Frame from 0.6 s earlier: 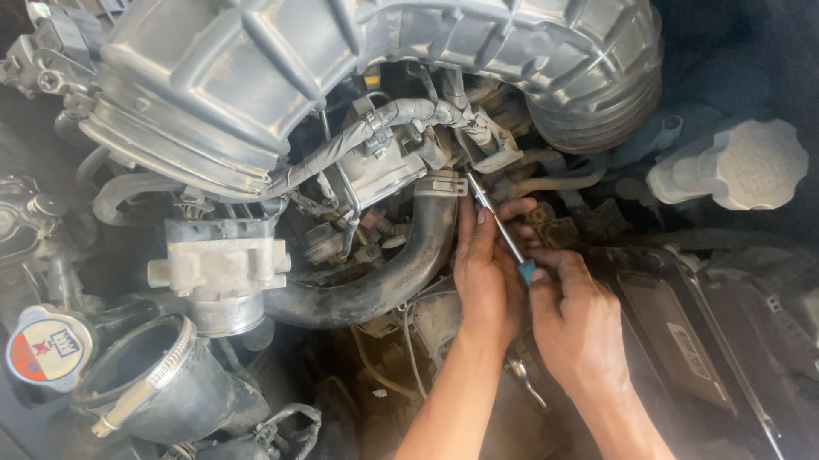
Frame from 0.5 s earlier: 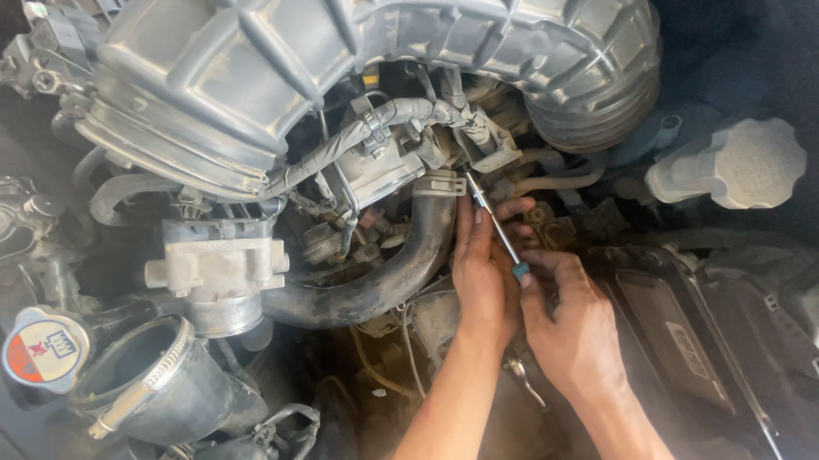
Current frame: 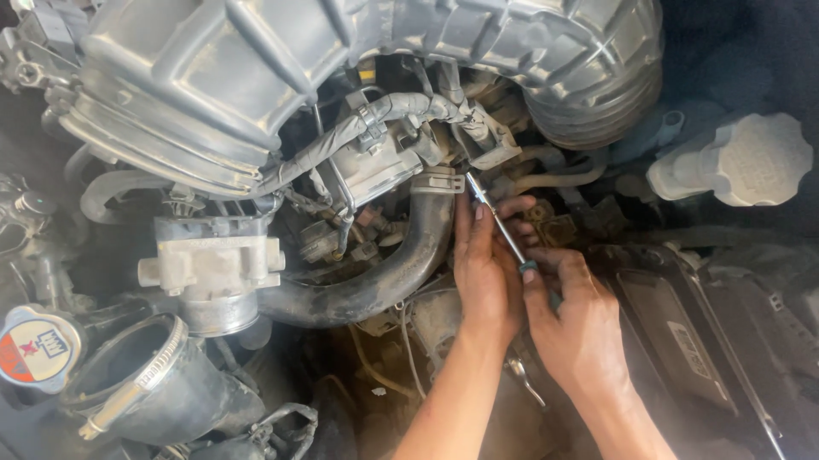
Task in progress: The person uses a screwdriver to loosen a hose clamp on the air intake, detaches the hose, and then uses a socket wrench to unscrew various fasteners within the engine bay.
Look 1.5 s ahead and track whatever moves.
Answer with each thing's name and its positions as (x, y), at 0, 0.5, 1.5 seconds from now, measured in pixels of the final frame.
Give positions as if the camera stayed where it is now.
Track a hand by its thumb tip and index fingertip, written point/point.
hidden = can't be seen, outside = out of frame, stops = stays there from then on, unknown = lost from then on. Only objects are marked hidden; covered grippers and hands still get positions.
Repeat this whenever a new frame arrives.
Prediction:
socket screwdriver with teal handle: (511, 244) (523, 237) (560, 237)
left hand: (482, 208)/(476, 175) (492, 210)/(472, 177) (477, 168)/(479, 161)
right hand: (533, 273)/(541, 253) (549, 258)/(553, 242) (591, 267)/(593, 247)

